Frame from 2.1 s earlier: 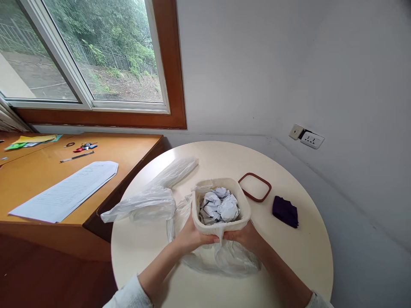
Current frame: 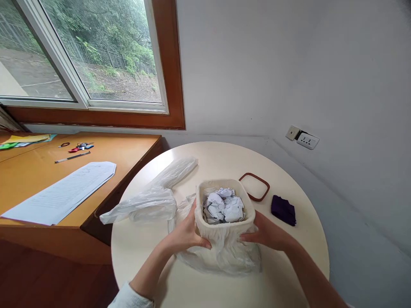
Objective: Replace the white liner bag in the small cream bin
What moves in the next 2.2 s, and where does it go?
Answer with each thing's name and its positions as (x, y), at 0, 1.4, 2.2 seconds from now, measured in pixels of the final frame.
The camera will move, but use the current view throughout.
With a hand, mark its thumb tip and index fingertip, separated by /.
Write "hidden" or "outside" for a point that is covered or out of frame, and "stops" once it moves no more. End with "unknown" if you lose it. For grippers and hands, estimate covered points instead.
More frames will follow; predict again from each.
left hand: (211, 248)/(203, 194) (198, 233)/(199, 190) (204, 236)/(196, 190)
right hand: (240, 239)/(232, 202) (222, 214)/(207, 214) unknown

